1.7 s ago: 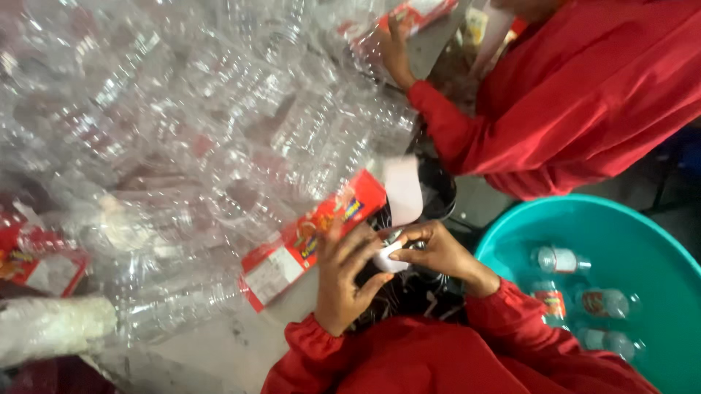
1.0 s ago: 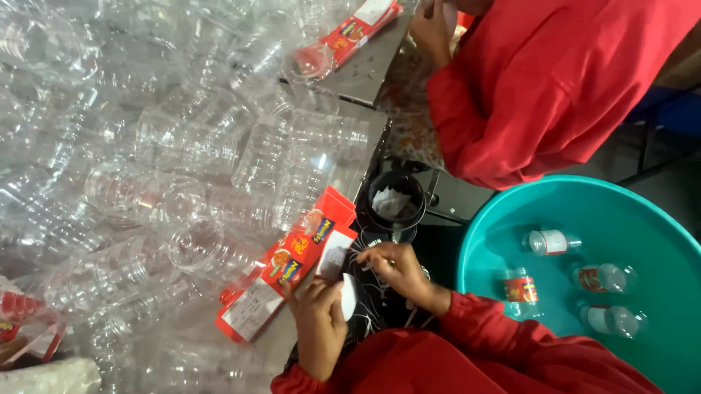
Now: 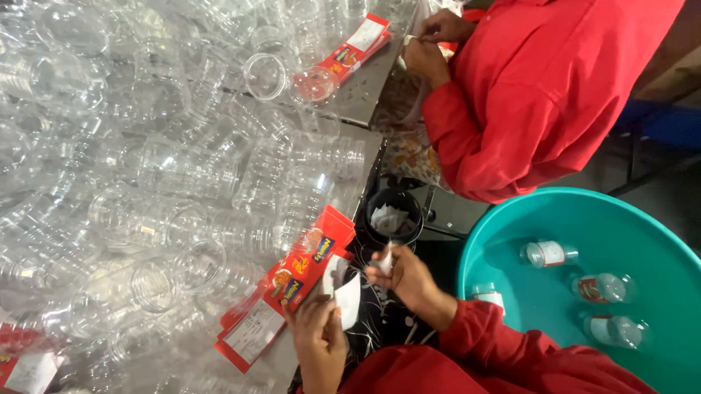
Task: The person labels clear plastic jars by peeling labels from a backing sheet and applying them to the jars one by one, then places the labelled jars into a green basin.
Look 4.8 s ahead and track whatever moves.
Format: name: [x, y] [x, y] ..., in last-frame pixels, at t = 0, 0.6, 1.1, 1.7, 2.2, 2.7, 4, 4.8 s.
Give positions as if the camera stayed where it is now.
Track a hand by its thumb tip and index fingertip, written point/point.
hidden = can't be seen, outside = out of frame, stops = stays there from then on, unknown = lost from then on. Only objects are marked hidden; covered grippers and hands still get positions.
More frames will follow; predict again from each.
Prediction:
red jar label with white back: [345, 295] [354, 294] [339, 297] [327, 305] [346, 321] [343, 308] [412, 251] [373, 304]
clear plastic jar: [309, 197] [309, 197] [309, 197] [309, 197] [309, 197] [309, 197] [309, 197] [386, 299]
left hand: [339, 312]/[338, 306] [325, 319]/[308, 297] [313, 315]/[302, 303] [274, 321]/[265, 310] [338, 315]/[337, 307] [328, 304]/[327, 295] [306, 249]/[290, 236] [355, 314]/[349, 282]
right hand: [389, 251]/[380, 259] [369, 298]/[372, 298] [384, 267]/[382, 265] [370, 269]/[369, 267] [343, 312]/[340, 301] [350, 289]/[344, 281] [427, 239]/[418, 236] [428, 290]/[423, 274]

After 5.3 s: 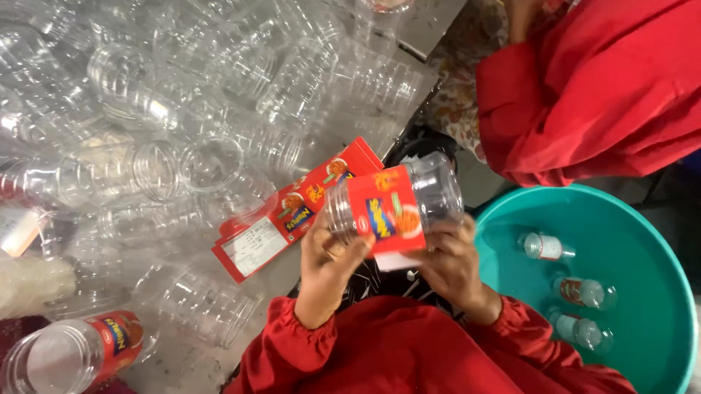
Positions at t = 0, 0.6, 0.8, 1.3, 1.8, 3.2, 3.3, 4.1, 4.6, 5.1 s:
red jar label with white back: [386, 211] [432, 222] [477, 231] [567, 293] hidden hidden hidden hidden hidden hidden
clear plastic jar: [394, 204] [412, 231] [492, 229] [563, 294] hidden hidden hidden hidden hidden hidden
red jar label with white back: hidden hidden hidden [300, 216] [288, 222] [345, 227] [362, 231] [386, 293] [364, 273] [352, 258]
left hand: [366, 236]/[358, 203] [426, 263]/[417, 244] [383, 237]/[373, 229] [328, 215]/[324, 212] [330, 215]/[329, 210] [355, 242]/[359, 229] [355, 240]/[357, 231] [375, 269]/[362, 257] [361, 255]/[359, 245] [341, 247]/[340, 240]
right hand: [421, 261]/[419, 251] [448, 219]/[457, 185] [508, 226]/[517, 195] [369, 218]/[364, 200] [356, 213]/[352, 203] [367, 228]/[367, 219] [393, 201]/[387, 201] [384, 276]/[390, 268] [373, 255]/[381, 247] [386, 219]/[381, 219]

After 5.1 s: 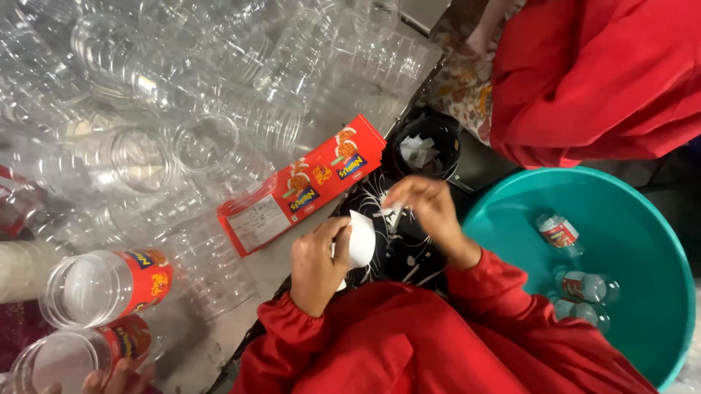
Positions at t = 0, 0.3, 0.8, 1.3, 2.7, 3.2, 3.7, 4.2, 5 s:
red jar label with white back: [359, 241] [363, 245] [317, 215] [431, 200] [382, 199] [427, 214] hidden hidden [539, 270]
clear plastic jar: [227, 161] [227, 161] [227, 161] [227, 161] [391, 193] [403, 223] hidden hidden [541, 269]
red jar label with white back: hidden hidden hidden hidden hidden hidden [296, 192] [430, 103] [373, 226]
left hand: [348, 229]/[347, 222] [359, 231]/[359, 226] [287, 210]/[284, 200] [269, 163]/[222, 116] [360, 234]/[354, 196] [420, 256]/[408, 228] [327, 194]/[325, 188] [335, 204]/[325, 179] [364, 223]/[363, 218]
right hand: [394, 202]/[390, 202] [372, 219]/[369, 216] [398, 174]/[404, 158] [474, 185]/[470, 178] [407, 253]/[412, 251] [444, 213]/[453, 170] [445, 203]/[445, 182] [494, 144]/[492, 140] [404, 212]/[399, 205]

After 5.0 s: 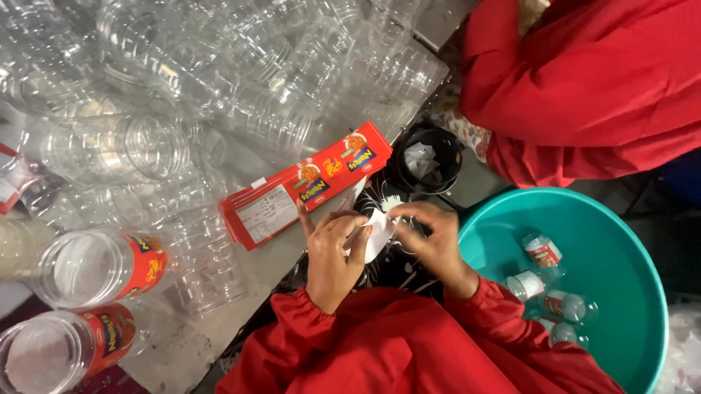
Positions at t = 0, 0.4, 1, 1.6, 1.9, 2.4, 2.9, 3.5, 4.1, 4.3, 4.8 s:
red jar label with white back: [376, 232] [382, 224] [386, 217] [383, 223] [373, 236] [356, 228] [439, 208] [506, 204] [409, 247] [397, 231] [422, 207]
clear plastic jar: [274, 124] [274, 124] [274, 124] [274, 124] [274, 124] [274, 124] [274, 124] [394, 224] [419, 243] [408, 224] [413, 212]
left hand: [368, 228]/[367, 223] [365, 229]/[365, 226] [342, 217]/[321, 193] [352, 242]/[345, 215] [360, 238]/[361, 232] [333, 221]/[328, 216] [378, 198]/[358, 166] [346, 244]/[334, 229] [383, 260]/[382, 223] [381, 240]/[378, 219] [403, 249]/[394, 212]
right hand: [406, 220]/[401, 213] [396, 205]/[394, 204] [390, 239]/[387, 239] [407, 226]/[405, 227] [369, 242]/[370, 228] [433, 153]/[429, 166] [434, 218]/[427, 217] [500, 186]/[497, 182] [438, 261]/[431, 234] [432, 253]/[430, 233] [422, 243]/[434, 226]

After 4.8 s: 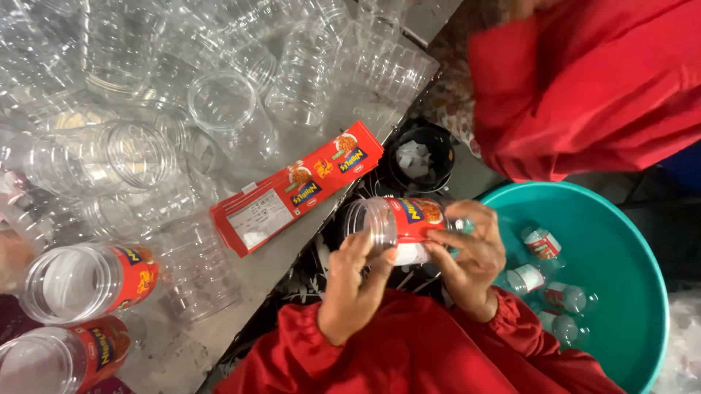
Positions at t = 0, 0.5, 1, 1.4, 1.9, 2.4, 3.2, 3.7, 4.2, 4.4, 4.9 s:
red jar label with white back: [416, 224] [536, 257] [533, 286] stops
clear plastic jar: [407, 227] [528, 259] [528, 283] stops
red jar label with white back: hidden [298, 194] [308, 195] [338, 195] [382, 242] [378, 249] [371, 233] [386, 261] [380, 260] [362, 263] [345, 240]
left hand: [402, 253]/[392, 215] [332, 201]/[321, 179] [328, 210]/[328, 199] [321, 211]/[316, 185] [367, 242]/[373, 237] [372, 241]/[367, 236] [348, 233]/[346, 232] [386, 264]/[385, 235] [358, 251]/[352, 225] [368, 251]/[364, 242] [336, 226]/[335, 222]
right hand: [421, 246]/[433, 229] [527, 229]/[529, 212] [388, 198]/[386, 177] [416, 177]/[416, 175] [383, 239]/[391, 225] [391, 239]/[388, 228] [426, 207]/[420, 205] [398, 260]/[400, 259] [398, 241]/[395, 240] [376, 246]/[376, 235] [429, 170]/[423, 185]

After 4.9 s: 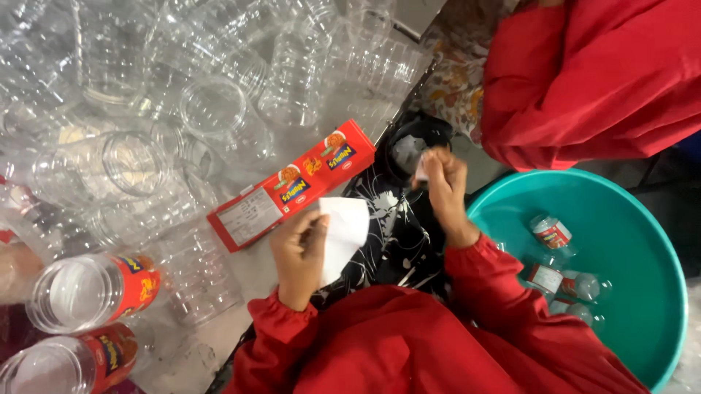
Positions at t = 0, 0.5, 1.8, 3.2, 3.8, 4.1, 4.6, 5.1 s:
red jar label with white back: [341, 233] [372, 205] [396, 239] hidden hidden hidden hidden hidden
clear plastic jar: [227, 123] [227, 123] [404, 228] hidden hidden hidden hidden hidden
red jar label with white back: hidden hidden hidden [292, 189] [416, 111] [375, 205] [350, 244] [349, 244]
left hand: [330, 220]/[329, 216] [353, 184]/[347, 175] [374, 246]/[370, 209] [322, 197]/[322, 184] [343, 207]/[338, 190] [318, 327]/[323, 300] [79, 381]/[67, 340] [302, 258]/[308, 227]
right hand: [422, 159]/[418, 174] [377, 238]/[375, 228] [428, 233]/[430, 222] [454, 198]/[455, 188] [460, 167]/[451, 162] [411, 216]/[411, 207] [362, 262]/[353, 254] [331, 270]/[329, 258]

